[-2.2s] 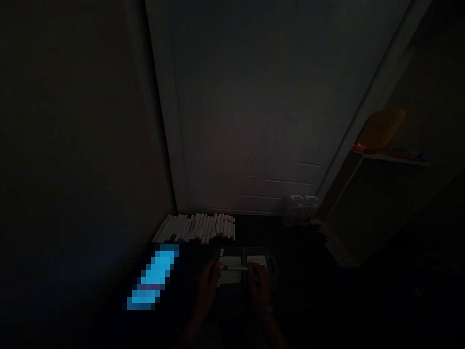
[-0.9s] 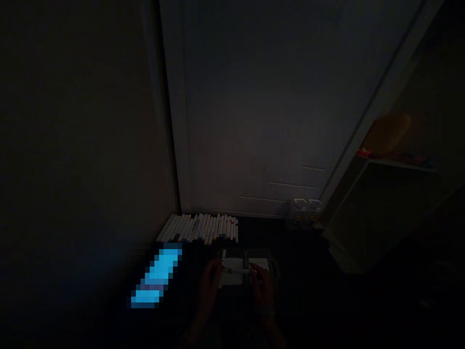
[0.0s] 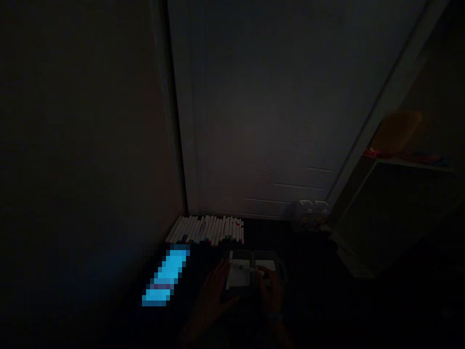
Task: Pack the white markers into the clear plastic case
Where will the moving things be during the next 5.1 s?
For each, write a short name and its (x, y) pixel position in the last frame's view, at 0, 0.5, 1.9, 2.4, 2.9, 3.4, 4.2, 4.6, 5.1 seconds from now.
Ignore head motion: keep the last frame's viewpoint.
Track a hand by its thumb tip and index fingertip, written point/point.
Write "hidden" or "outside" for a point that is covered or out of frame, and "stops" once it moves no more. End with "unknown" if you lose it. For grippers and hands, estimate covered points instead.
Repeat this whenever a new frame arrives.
white marker with green band: (246, 269) (238, 270) (233, 270) stops
right hand: (261, 274)/(259, 268) (244, 280)/(240, 272) (237, 290)/(231, 280) stops

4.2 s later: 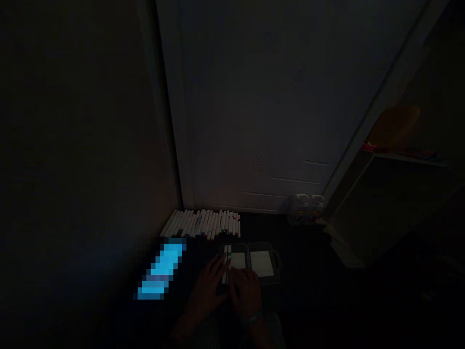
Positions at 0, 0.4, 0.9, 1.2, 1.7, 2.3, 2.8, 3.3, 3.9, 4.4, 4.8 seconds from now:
white marker with dark band: (239, 226) (239, 226) (239, 226) (239, 226) (239, 226) (239, 226) (239, 225) (244, 225) (242, 256) (237, 255) (238, 259)
right hand: (233, 282)/(227, 270) (233, 281)/(227, 271) (233, 282)/(227, 271) (234, 282)/(229, 269) (238, 279)/(234, 268) (261, 252)/(258, 247) (241, 231)/(244, 228) (247, 231)/(247, 230) (257, 264)/(253, 257) stops

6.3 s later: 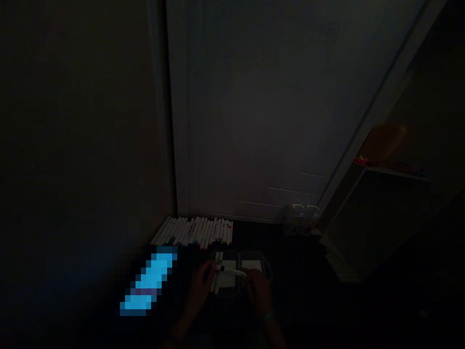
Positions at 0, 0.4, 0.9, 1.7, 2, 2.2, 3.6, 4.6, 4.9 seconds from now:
left hand: (216, 267)/(218, 263) (218, 269)/(219, 266) (216, 267)/(218, 264) (216, 268)/(217, 265) (218, 269)/(219, 268) (218, 269)/(219, 270) (217, 268)/(218, 275) stops
right hand: (248, 279)/(243, 270) (250, 276)/(244, 267) (247, 279)/(245, 267) (249, 277)/(246, 266) stops

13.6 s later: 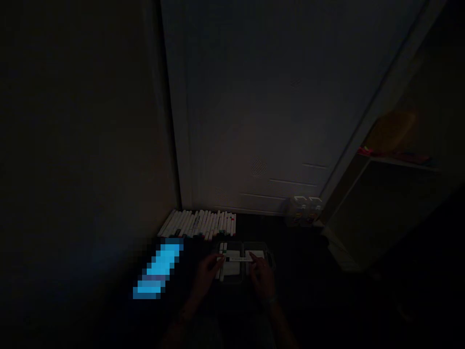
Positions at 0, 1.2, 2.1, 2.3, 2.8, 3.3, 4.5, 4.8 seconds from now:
left hand: (223, 259)/(223, 256) (222, 259)/(222, 257) (225, 261)/(226, 258) (222, 259)/(222, 256) (248, 273)/(248, 266) (254, 277)/(256, 270) (237, 252)/(232, 240) (241, 257)/(241, 253)
right hand: (253, 267)/(251, 254) (252, 267)/(250, 254) (255, 264)/(250, 258) (247, 270)/(245, 262) (242, 276)/(239, 269) (241, 277)/(239, 270) (238, 285)/(239, 268) (240, 282)/(235, 273)

